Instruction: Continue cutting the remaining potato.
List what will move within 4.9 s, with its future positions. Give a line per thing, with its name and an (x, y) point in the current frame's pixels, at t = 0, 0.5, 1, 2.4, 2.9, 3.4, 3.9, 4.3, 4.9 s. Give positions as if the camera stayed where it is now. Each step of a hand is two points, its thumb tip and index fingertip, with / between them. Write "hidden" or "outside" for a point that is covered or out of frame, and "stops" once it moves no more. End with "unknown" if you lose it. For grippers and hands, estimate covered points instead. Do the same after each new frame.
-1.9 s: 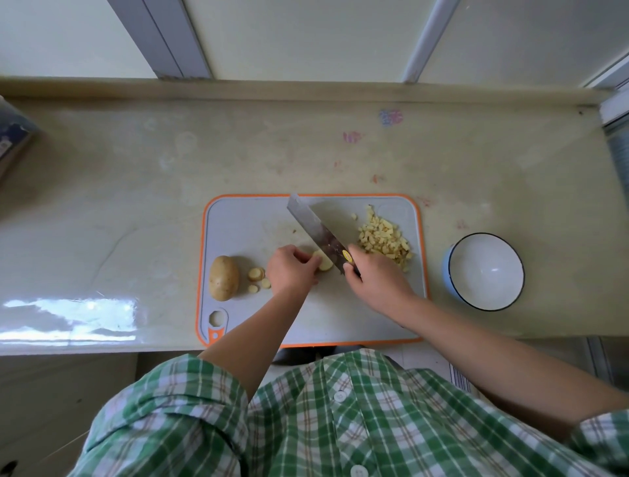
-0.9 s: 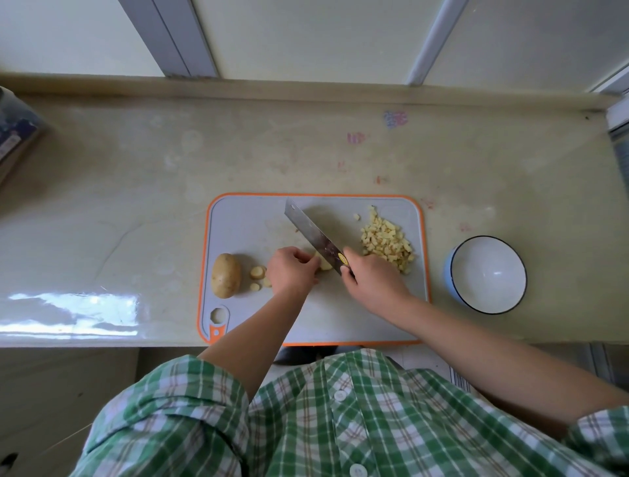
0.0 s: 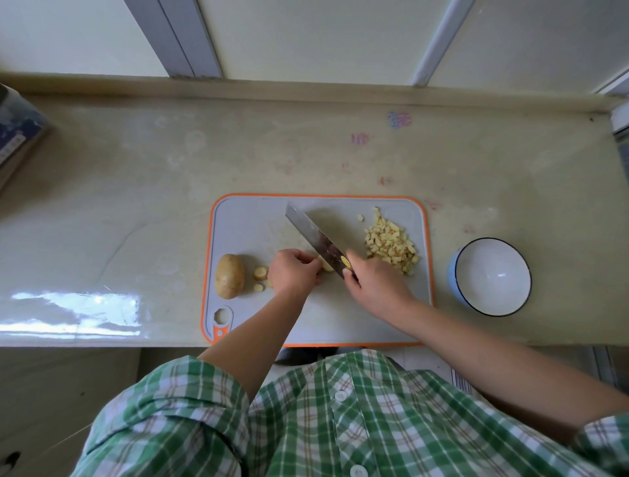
cleaver with black handle: (325, 247) (321, 247) (365, 213) (339, 242) (341, 239) (337, 242) (335, 243) (335, 242) (329, 244)
left hand: (317, 263)/(319, 265) (316, 261)/(319, 267) (321, 269)/(331, 241) (333, 263)/(325, 255) (334, 262)/(326, 255) (333, 261)/(326, 255) (332, 263)/(321, 257) stops
right hand: (346, 266)/(353, 268) (341, 268)/(345, 268) (373, 236)/(384, 247) (360, 264)/(364, 267) (359, 258)/(365, 263) (356, 265)/(360, 267) (353, 265)/(359, 267) (352, 264)/(357, 267) (347, 267)/(351, 270)

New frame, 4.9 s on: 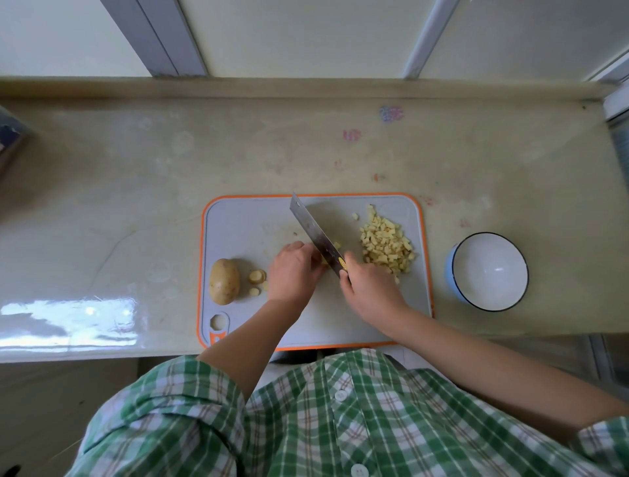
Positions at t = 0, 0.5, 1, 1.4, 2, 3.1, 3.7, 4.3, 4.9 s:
cleaver with black handle: (324, 245) (344, 235) (362, 241) (333, 244) (329, 236) (289, 252) (375, 218) (349, 237) (371, 225)
potato slices cut into strips: (324, 262) (322, 261) (329, 256) (335, 252) (346, 244) (322, 265) (325, 266) (320, 259) (327, 256)
left hand: (328, 261)/(316, 261) (324, 263)/(314, 252) (281, 255)/(282, 249) (272, 262)/(270, 253) (320, 244)/(331, 248) (271, 236)/(276, 249) (323, 267)/(344, 222) (315, 267)/(312, 245) (323, 244)/(323, 233)
right hand: (343, 267)/(347, 271) (353, 256)/(359, 261) (368, 260)/(373, 270) (343, 264)/(351, 272) (345, 279)/(351, 247) (325, 246)/(334, 243) (382, 248)/(389, 260) (366, 267)/(381, 276) (382, 258)/(392, 269)

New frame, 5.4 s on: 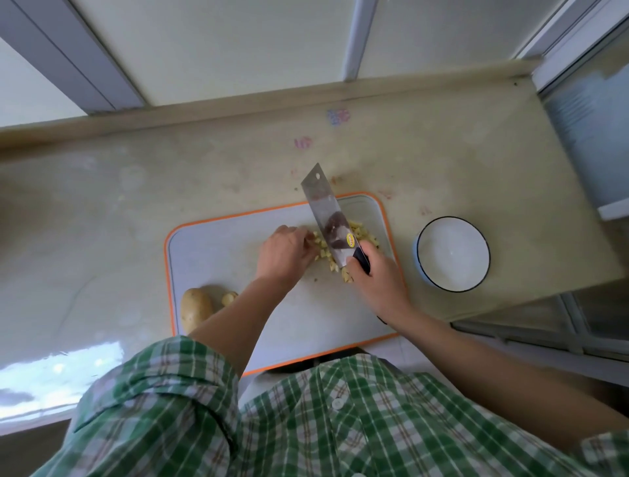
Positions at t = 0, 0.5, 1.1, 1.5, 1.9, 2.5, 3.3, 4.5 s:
cleaver with black handle: (335, 227) (312, 232) (319, 240) (298, 253) (301, 244) (290, 249) (283, 262) (295, 259)
left hand: (313, 243)/(305, 239) (294, 277)/(281, 275) (297, 268)/(285, 267) (283, 275)/(278, 275) (286, 270)/(279, 270) (292, 274)/(282, 273) (265, 278)/(259, 264) (211, 324)/(207, 295)
right hand: (350, 258)/(363, 268) (331, 259)/(344, 267) (340, 267)/(351, 274) (319, 276)/(323, 274) (320, 271)/(326, 270) (312, 273)/(318, 270) (303, 284)/(313, 288) (310, 277)/(323, 289)

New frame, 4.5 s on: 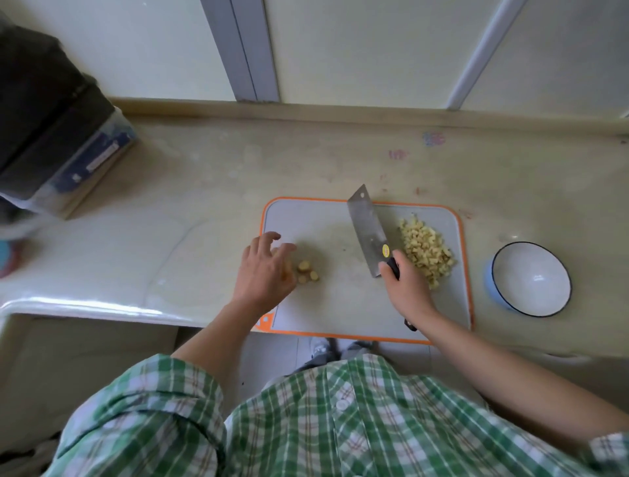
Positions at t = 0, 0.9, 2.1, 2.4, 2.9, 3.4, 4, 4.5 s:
cleaver with black handle: (374, 243) (372, 240) (339, 263) (322, 280) (303, 277) (377, 254) (380, 246) (373, 236)
whole potato: (282, 270) (282, 270) (247, 294) (243, 310) (229, 304) (322, 271) (357, 248) (351, 247)
round potato end piece: (304, 266) (301, 246) (284, 258) stops
left hand: (287, 280)/(290, 255) (303, 249)/(307, 243) (261, 291)/(243, 280) (259, 308)/(242, 292) (248, 307)/(237, 285) (329, 280)/(325, 255) (359, 261)/(349, 232) (359, 253)/(345, 241)
right hand: (382, 264)/(394, 274) (383, 262)/(398, 272) (350, 291)/(349, 290) (324, 302)/(321, 286) (307, 305)/(307, 306) (387, 279)/(395, 292) (391, 263)/(401, 265) (389, 252)/(396, 254)

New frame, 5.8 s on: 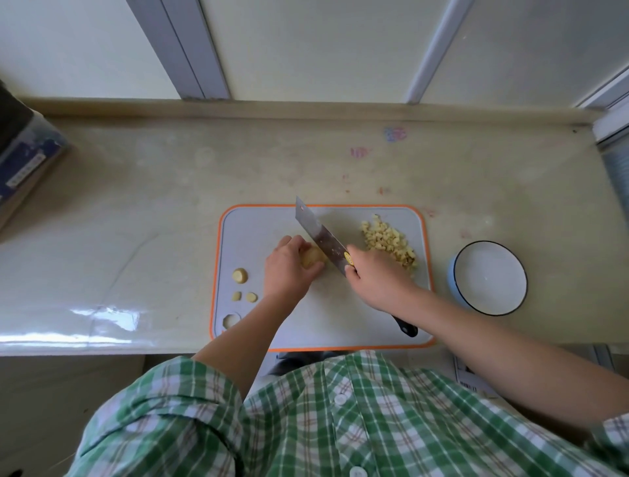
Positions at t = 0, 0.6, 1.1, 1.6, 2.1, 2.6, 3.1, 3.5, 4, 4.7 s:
right hand: (348, 261)/(358, 264) (340, 265)/(345, 266) (347, 257)/(357, 260) (348, 267)/(359, 274) (336, 266)/(342, 270) (344, 264)/(354, 267) (336, 265)/(341, 268) (339, 261)/(348, 263) (345, 263)/(355, 264) (340, 269)/(347, 273)

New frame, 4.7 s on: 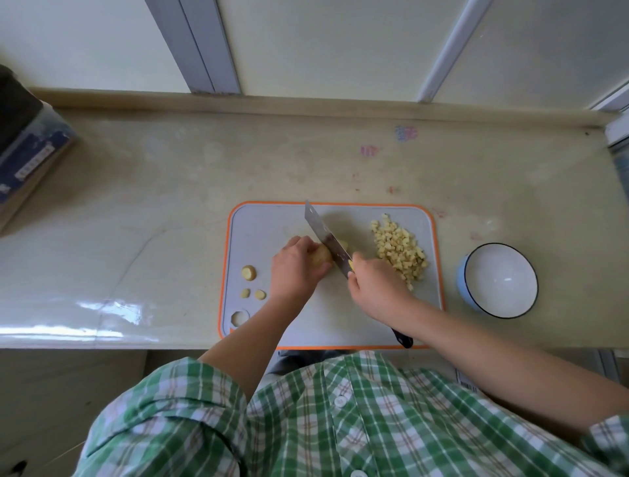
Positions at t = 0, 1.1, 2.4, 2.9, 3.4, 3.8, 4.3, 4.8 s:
cleaver with black handle: (334, 249) (341, 250) (339, 251) (321, 242) (333, 237) (337, 249) (320, 240) (333, 238)
right hand: (351, 268)/(358, 272) (359, 268)/(368, 275) (356, 268)/(365, 273) (341, 263)/(344, 262) (349, 255)/(359, 256) (353, 266)/(363, 270) (336, 262)/(340, 264) (350, 255)/(360, 257)

